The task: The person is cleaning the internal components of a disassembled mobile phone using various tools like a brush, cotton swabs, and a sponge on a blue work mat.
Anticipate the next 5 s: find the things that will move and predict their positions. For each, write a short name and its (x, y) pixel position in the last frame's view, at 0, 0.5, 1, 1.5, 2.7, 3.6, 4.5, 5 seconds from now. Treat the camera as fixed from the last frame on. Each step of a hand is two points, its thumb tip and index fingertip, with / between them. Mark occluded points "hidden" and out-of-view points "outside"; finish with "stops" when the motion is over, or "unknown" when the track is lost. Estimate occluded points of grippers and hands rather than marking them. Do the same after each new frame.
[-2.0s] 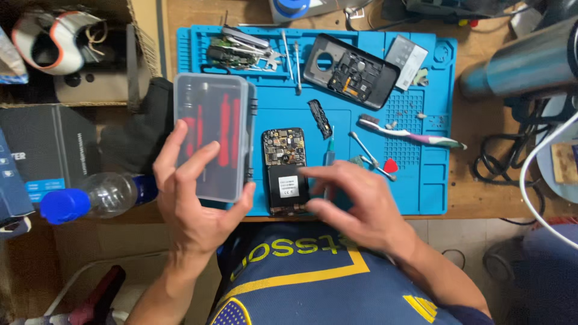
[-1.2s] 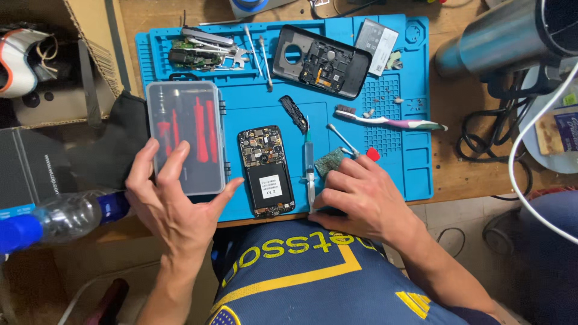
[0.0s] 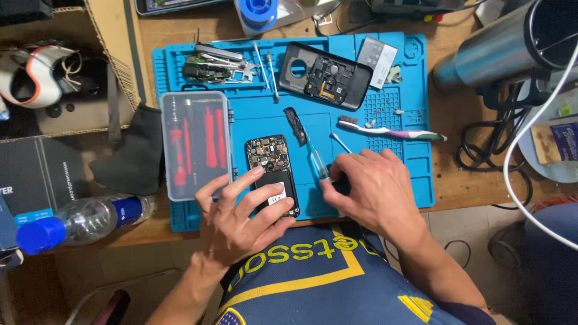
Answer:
phone body with exposed circuit board: (272, 175) (272, 176) (279, 181) (273, 182) (287, 145) (286, 166) (287, 156) (286, 155)
syringe with green tip: (318, 164) (406, 164) (385, 160) (424, 167) stops
small black plastic phone part: (295, 126) (295, 126) (295, 126) (295, 128) (351, 136) (340, 147) (297, 182) (311, 185)
left hand: (295, 211)/(290, 202) (292, 212)/(287, 198) (290, 233)/(301, 149) (279, 231)/(284, 139) (296, 202)/(297, 102) (288, 215)/(296, 123) (278, 180)/(286, 171) (294, 179)/(303, 183)
right hand: (323, 181)/(341, 181) (411, 172)/(425, 169) (363, 162)/(377, 151) (298, 143)/(316, 130) (357, 153)/(366, 145) (357, 157)/(357, 149) (321, 180)/(321, 177) (321, 195)/(326, 184)

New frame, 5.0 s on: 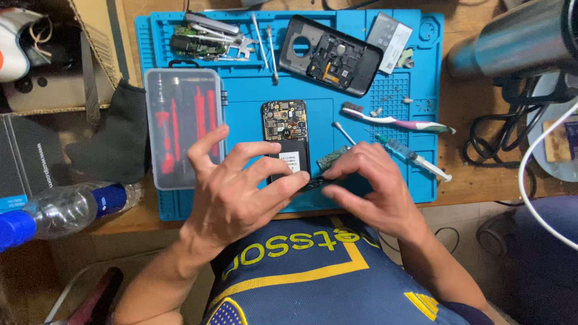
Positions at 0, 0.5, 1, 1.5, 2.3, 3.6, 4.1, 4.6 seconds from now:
phone body with exposed circuit board: (286, 144) (303, 174) stops
small black plastic phone part: (314, 182) (364, 185) (355, 183) (355, 176) (300, 136) (303, 99) (288, 95) (294, 98)
black phone back housing: (330, 56) (330, 56) (330, 56) (331, 72) (332, 126) (295, 85) (281, 87) (288, 90)
pair of cotton swabs: (345, 135) (345, 135) (345, 135) (345, 135) hidden (355, 141) (355, 146) (361, 149)
left hand: (295, 174)/(305, 179) (350, 195)/(348, 184) (340, 194)/(340, 179) (340, 191)/(339, 176) (309, 158)/(316, 155) (305, 154)/(308, 155) (296, 153)/(299, 153) (305, 165)/(303, 157)
right hand: (324, 190)/(329, 178) (384, 103)/(398, 92) (369, 87)/(390, 46) (375, 80)/(385, 78) (369, 153)/(376, 128) (361, 157)/(365, 142) (368, 165)/(387, 161) (379, 167)/(395, 169)

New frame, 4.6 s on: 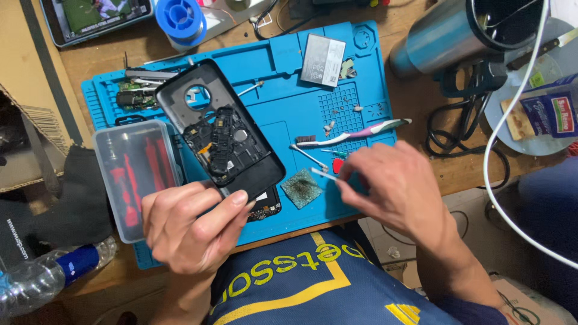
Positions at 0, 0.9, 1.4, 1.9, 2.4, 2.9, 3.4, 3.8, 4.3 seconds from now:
small black plastic phone part: (221, 142) (209, 147) (201, 145) (194, 147) (238, 141) (279, 182) (274, 178) (281, 173) (281, 173)
black phone back housing: (221, 131) (209, 139) (201, 136) (195, 136) (241, 134) (279, 176) (277, 172) (279, 168) (286, 170)
pair of cotton swabs: (318, 166) (306, 114) (301, 108) stops
pink and white toothbrush: (352, 135) (352, 135) (352, 135) (352, 135) (352, 135) (328, 147) (329, 141) (392, 161) (278, 162)
green scouring sponge piece: (302, 188) (302, 188) (298, 193) (310, 178) (321, 164) stops
left hand: (246, 202)/(241, 195) (238, 208)/(231, 206) (229, 212)/(221, 204) (224, 213)/(214, 207) (252, 194)/(248, 191) (282, 223)/(278, 221) (278, 221)/(274, 217) (281, 210)/(273, 213) (267, 224)/(271, 216)
right hand: (336, 182)/(353, 181) (332, 105)/(337, 115) (283, 214)/(294, 180) (261, 235)/(260, 175) (293, 211)/(302, 177) (330, 144)/(335, 136) (335, 133)/(340, 134) (377, 155)/(388, 148) (281, 142)/(279, 81)

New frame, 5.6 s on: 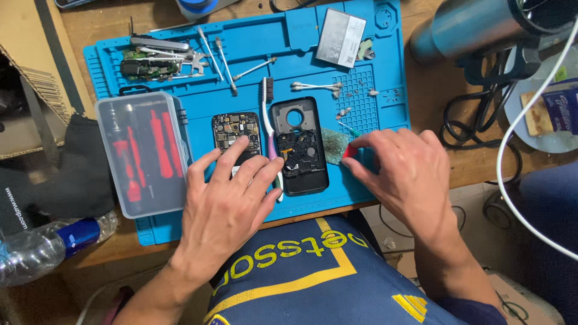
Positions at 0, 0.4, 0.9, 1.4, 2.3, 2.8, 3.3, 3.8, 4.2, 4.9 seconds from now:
red plastic pry pick: (349, 153) (356, 160) (280, 139) (242, 113) (249, 110) stops
left hand: (278, 185)/(280, 159) (278, 188)/(276, 158) (278, 203)/(264, 167) (266, 204)/(257, 161) (330, 200)/(335, 175) (347, 204)/(352, 193) (343, 203)/(348, 194) (339, 203)/(347, 196) (345, 197)/(349, 196) (322, 187)/(324, 197)
right hand: (341, 159)/(358, 151) (350, 168)/(370, 165) (279, 140)/(283, 136) (240, 108)/(245, 110) (355, 112)/(351, 84) (338, 112)/(344, 69) (336, 114)/(343, 66) (335, 117)/(342, 55) (329, 102)/(349, 65) (329, 66)/(359, 12)

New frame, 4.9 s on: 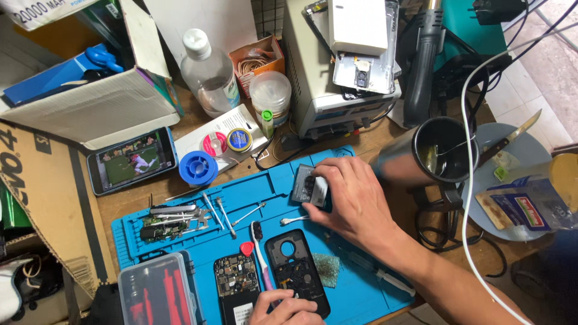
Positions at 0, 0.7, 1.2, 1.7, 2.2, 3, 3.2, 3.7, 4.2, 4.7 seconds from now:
syringe with green tip: (372, 268) (372, 268) (372, 268) (372, 268) (372, 268) (373, 271) (361, 279) (348, 291) (339, 299) (310, 291)
Motorola phone battery: (310, 185) (300, 280) (280, 311) (273, 281) (256, 313) (243, 304) stops
left hand: (319, 316)/(325, 323) outside outside outside outside/(242, 306) outside/(280, 321) outside outside outside outside
right hand: (306, 205)/(319, 170) (305, 293)/(295, 278) outside/(281, 316) (278, 310)/(273, 268) outside/(257, 302) (377, 284)/(388, 272) (373, 299)/(388, 297) (340, 304)/(347, 270) (335, 304)/(339, 272) (295, 289)/(309, 280)

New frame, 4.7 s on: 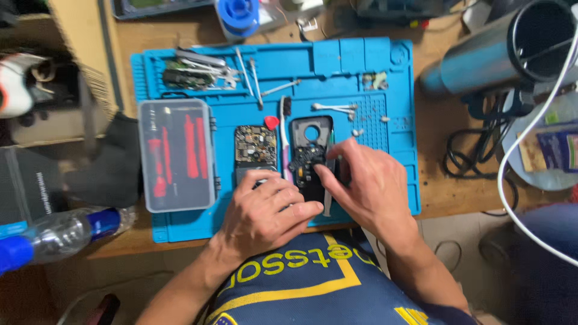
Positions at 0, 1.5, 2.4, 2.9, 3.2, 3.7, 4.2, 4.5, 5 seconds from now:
left hand: (314, 210)/(318, 206) (179, 51)/outside (294, 272)/(294, 241) (270, 304)/(271, 245) (272, 263)/(278, 238) (270, 205)/(269, 206) (282, 197)/(289, 199) (284, 197)/(291, 198) (284, 196)/(286, 197)
right hand: (319, 167)/(335, 161) (323, 173)/(323, 164) (327, 175)/(343, 189) (327, 171)/(344, 186) (328, 166)/(346, 182) (388, 172)/(392, 168) (327, 203)/(337, 199) (337, 191)/(346, 188) (354, 106)/(372, 114)

